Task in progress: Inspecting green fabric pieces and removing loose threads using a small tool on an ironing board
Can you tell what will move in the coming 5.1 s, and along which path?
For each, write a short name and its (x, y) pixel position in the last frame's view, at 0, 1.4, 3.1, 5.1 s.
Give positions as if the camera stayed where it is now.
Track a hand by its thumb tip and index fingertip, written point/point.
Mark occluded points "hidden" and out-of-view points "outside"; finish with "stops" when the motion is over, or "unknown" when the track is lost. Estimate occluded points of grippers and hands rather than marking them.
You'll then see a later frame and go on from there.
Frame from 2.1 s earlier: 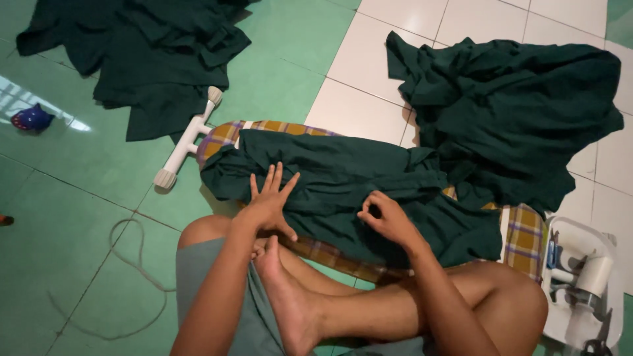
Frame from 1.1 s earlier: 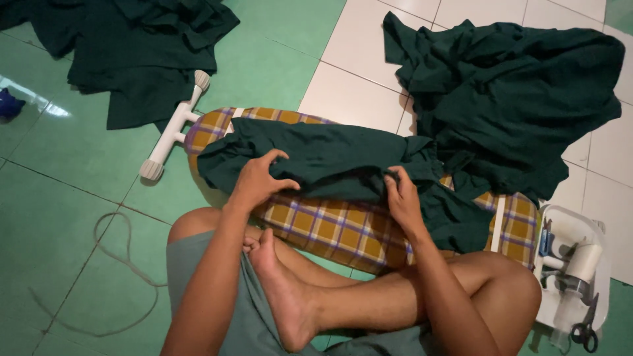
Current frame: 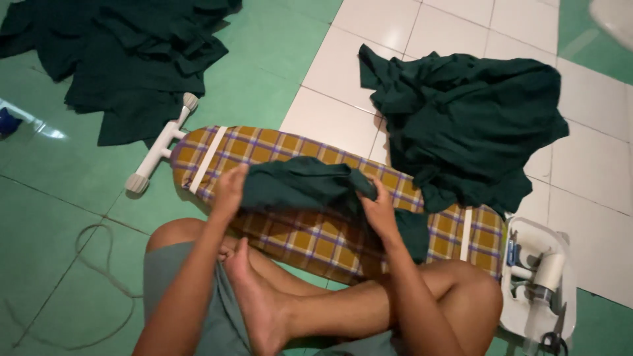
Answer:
dark green fabric piece: (315, 188) (459, 119) hidden hidden
left hand: (242, 167)/(248, 172) (257, 176)/(224, 155) (212, 101)/(178, 90) (217, 97)/(225, 102)
right hand: (356, 193)/(363, 174) (449, 142)/(503, 156) (318, 186)/(327, 163) (317, 186)/(328, 168)

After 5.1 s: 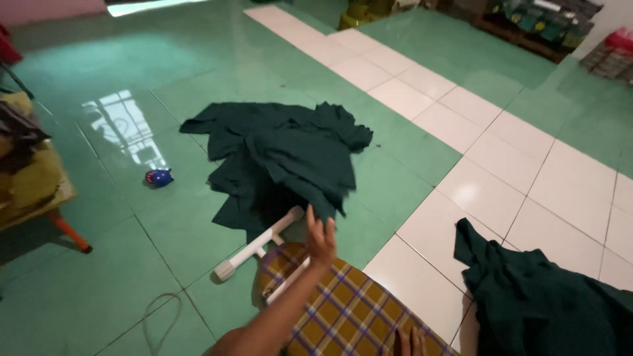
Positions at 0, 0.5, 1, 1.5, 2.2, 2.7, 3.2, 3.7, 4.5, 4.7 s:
dark green fabric piece: (302, 178) (315, 271) (312, 287) (339, 330) (336, 353) (377, 323) (371, 321) (366, 328) (376, 322) (373, 322)
dark green fabric piece: (302, 161) (297, 255) (289, 281) (318, 307) (331, 281) (235, 187) (237, 193) (246, 188) (315, 219) (315, 219)
left hand: (329, 220)/(330, 222) outside outside outside/(354, 355) (300, 239)/(305, 231) (236, 94)/(234, 89) (251, 210)/(218, 197) (225, 178)/(218, 171) (321, 339)/(325, 327) (328, 339)/(327, 328)
right hand: (384, 342)/(402, 327) (382, 353)/(397, 325) outside outside outside outside outside outside outside outside

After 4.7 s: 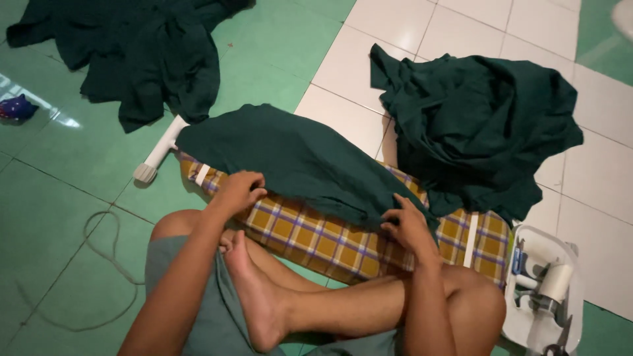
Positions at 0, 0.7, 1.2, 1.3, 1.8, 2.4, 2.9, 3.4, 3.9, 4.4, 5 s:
dark green fabric piece: (302, 166) (296, 172) (299, 166) (299, 167) (300, 169) (299, 168) (300, 163) (298, 163) (301, 164) (298, 181) (313, 179)
left hand: (266, 192)/(263, 185) (272, 198)/(264, 199) (304, 222)/(313, 219) (309, 222)/(314, 214) (309, 233)/(311, 201) (314, 206)/(317, 196) (308, 190)/(311, 185) (300, 196)/(306, 190) (311, 196)/(317, 191) (213, 156)/(192, 150) (282, 175)/(282, 171)
right hand: (383, 226)/(383, 219) (360, 230)/(368, 220) (340, 242)/(344, 217) (339, 246)/(344, 218) (346, 224)/(348, 225) (354, 219)/(355, 208) (370, 203)/(365, 201) (370, 207)/(357, 209) (367, 212)/(355, 201) (396, 229)/(386, 235) (385, 228)/(378, 227)

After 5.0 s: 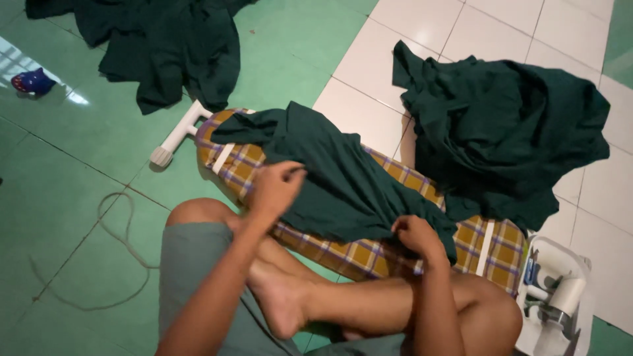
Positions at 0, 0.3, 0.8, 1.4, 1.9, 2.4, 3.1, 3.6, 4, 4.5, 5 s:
dark green fabric piece: (331, 178) (341, 176) (340, 173) (338, 172) (339, 176) (340, 171) (340, 176) (339, 174) (338, 176) (337, 173) (345, 175)
left hand: (302, 172)/(303, 168) (340, 203)/(336, 197) (336, 189)/(336, 188) (341, 187)/(343, 184) (327, 183)/(324, 178) (334, 205)/(304, 156) (335, 199)/(298, 144) (345, 187)/(300, 148) (335, 180)/(301, 149) (340, 185)/(302, 151) (339, 185)/(304, 151)
right hand: (399, 232)/(391, 230) (399, 229)/(393, 222) (347, 205)/(352, 203) (343, 195)/(346, 195) (352, 198)/(357, 196) (354, 188)/(349, 166) (350, 182)/(353, 156) (355, 178)/(357, 159) (354, 177)/(358, 162) (346, 183)/(357, 165) (335, 249)/(335, 219)

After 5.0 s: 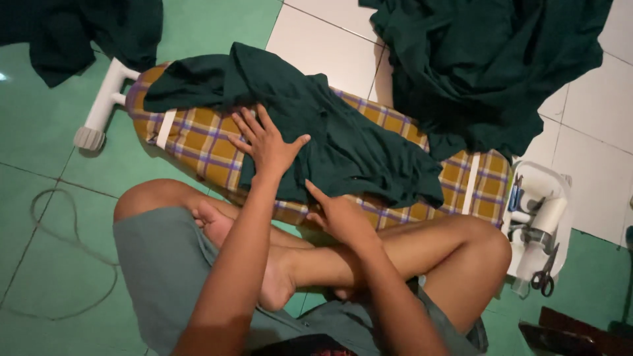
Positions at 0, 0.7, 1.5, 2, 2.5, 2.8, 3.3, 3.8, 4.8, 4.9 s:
dark green fabric piece: (312, 131) (304, 130) (313, 136) (305, 132) (292, 131) (295, 135) (286, 130) stops
left hand: (308, 142)/(259, 108) (300, 161)/(261, 112) (249, 127)/(221, 103) (353, 191)/(363, 167) (344, 203)/(342, 197) (347, 198)/(345, 188) (356, 166)/(348, 159) (342, 156)/(340, 148) (325, 144)/(324, 141) (327, 141)/(326, 140)
right hand: (312, 216)/(307, 183) (344, 198)/(345, 164) (437, 180)/(440, 169) (441, 154)/(433, 165) (420, 165)/(421, 158) (413, 148)/(415, 166) (357, 177)/(355, 171) (389, 158)/(397, 150) (383, 174)/(396, 155) (385, 172)/(394, 162)

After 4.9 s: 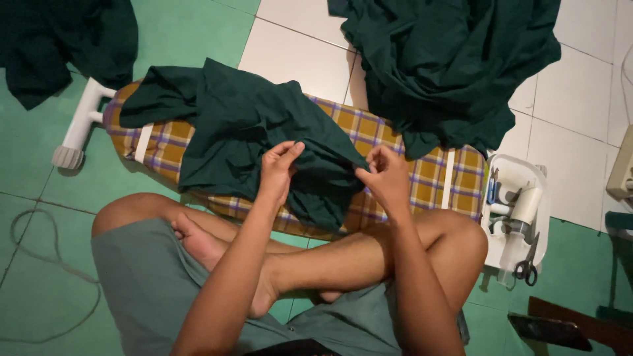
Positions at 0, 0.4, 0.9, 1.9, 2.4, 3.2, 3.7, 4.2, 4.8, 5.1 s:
dark green fabric piece: (259, 136) (260, 136) (262, 136) (264, 135) (289, 138) (271, 136) (328, 143) (324, 141) (324, 143) (327, 150)
left hand: (303, 146)/(302, 145) (297, 143)/(298, 142) (298, 145)/(293, 128) (306, 151)/(300, 137) (297, 150)/(298, 148) (185, 136)/(164, 109) (209, 145)/(202, 145) (212, 141)/(199, 130) (203, 132)/(200, 145) (244, 161)/(232, 112)
right hand: (360, 171)/(367, 162) (363, 166)/(370, 147) (381, 154)/(388, 135) (378, 156)/(384, 143) (466, 166)/(480, 159) (337, 172)/(331, 163) (445, 131)/(474, 140) (363, 142)/(373, 119) (356, 163)/(358, 156) (353, 169)/(355, 165)

